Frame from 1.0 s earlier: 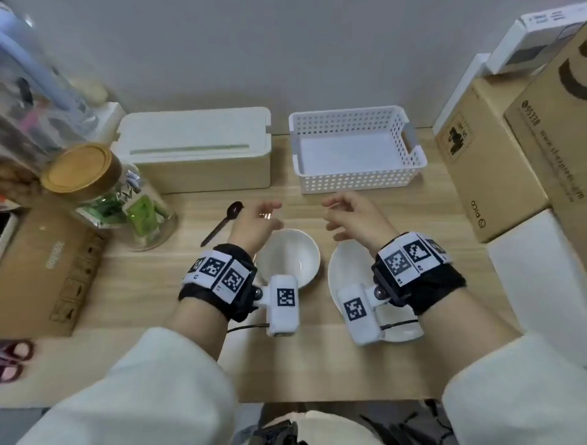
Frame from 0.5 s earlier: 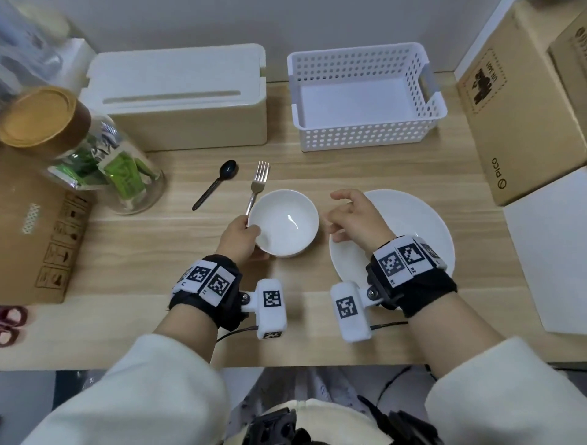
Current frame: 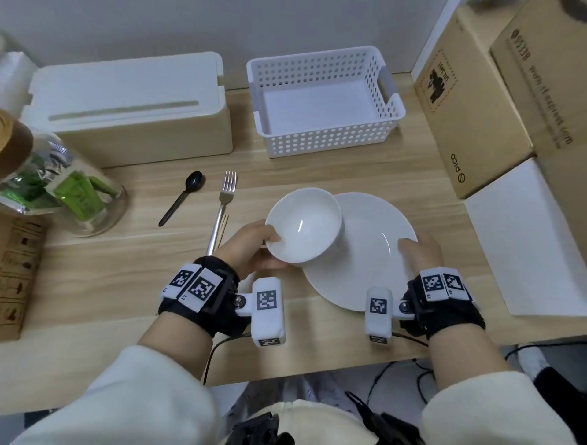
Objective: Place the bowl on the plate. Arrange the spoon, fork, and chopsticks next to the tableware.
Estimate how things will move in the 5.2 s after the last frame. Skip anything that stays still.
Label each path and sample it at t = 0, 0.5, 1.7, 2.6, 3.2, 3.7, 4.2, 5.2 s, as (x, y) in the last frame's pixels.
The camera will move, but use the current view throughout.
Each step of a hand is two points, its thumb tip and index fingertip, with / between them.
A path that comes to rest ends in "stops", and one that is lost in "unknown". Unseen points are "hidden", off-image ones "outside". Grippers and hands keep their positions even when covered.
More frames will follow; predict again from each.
small white bowl: (304, 225) (244, 244) (276, 243) stops
round white plate: (360, 251) (283, 251) (280, 247) stops
black plastic spoon: (182, 198) (182, 198) (172, 196) (175, 200) (128, 171) (150, 219) (195, 249) (193, 248)
metal fork: (221, 213) (221, 213) (221, 213) (199, 207) (150, 182) (175, 231) (215, 256) (209, 258)
pair of wooden chopsticks: (218, 243) (218, 243) (218, 243) hidden hidden (225, 212) (344, 246) (369, 241)
left hand: (284, 239)/(293, 227) (219, 255)/(230, 242) (177, 211)/(176, 198) (194, 220)/(195, 214) (153, 178)/(147, 185) (175, 219)/(174, 229) (214, 249)/(220, 254) (213, 249)/(214, 255)
right hand: (403, 246)/(398, 237) (330, 240)/(329, 227) (202, 204)/(205, 185) (193, 237)/(204, 219) (193, 261)/(195, 244) (224, 197)/(215, 189) (346, 240)/(337, 243) (372, 236)/(373, 225)

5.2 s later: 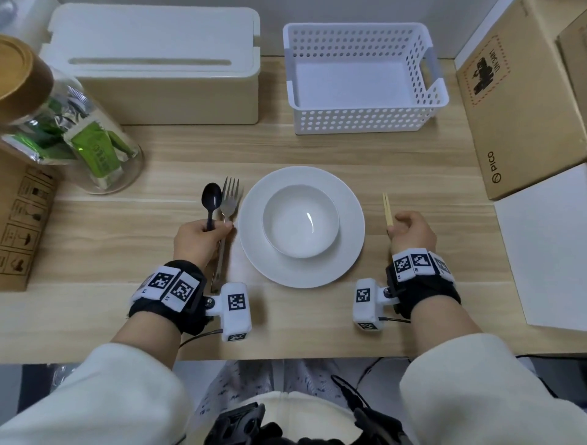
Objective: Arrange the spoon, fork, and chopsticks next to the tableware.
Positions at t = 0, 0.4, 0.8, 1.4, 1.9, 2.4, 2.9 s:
black plastic spoon: (210, 218) (194, 183) (243, 170) (224, 239) (230, 238) stops
metal fork: (225, 231) (222, 197) (274, 183) (373, 244) stops
left hand: (230, 222)/(231, 229) (226, 188)/(229, 190) (276, 175)/(283, 175) (232, 237)/(230, 240) (240, 235)/(229, 236) (238, 237)/(226, 231) (237, 237)/(226, 231)
right hand: (395, 228)/(397, 217) (334, 165)/(332, 170) (272, 202)/(271, 214) (371, 251)/(371, 258) (394, 250)/(389, 241) (366, 253)/(373, 239) (373, 239)/(376, 229)

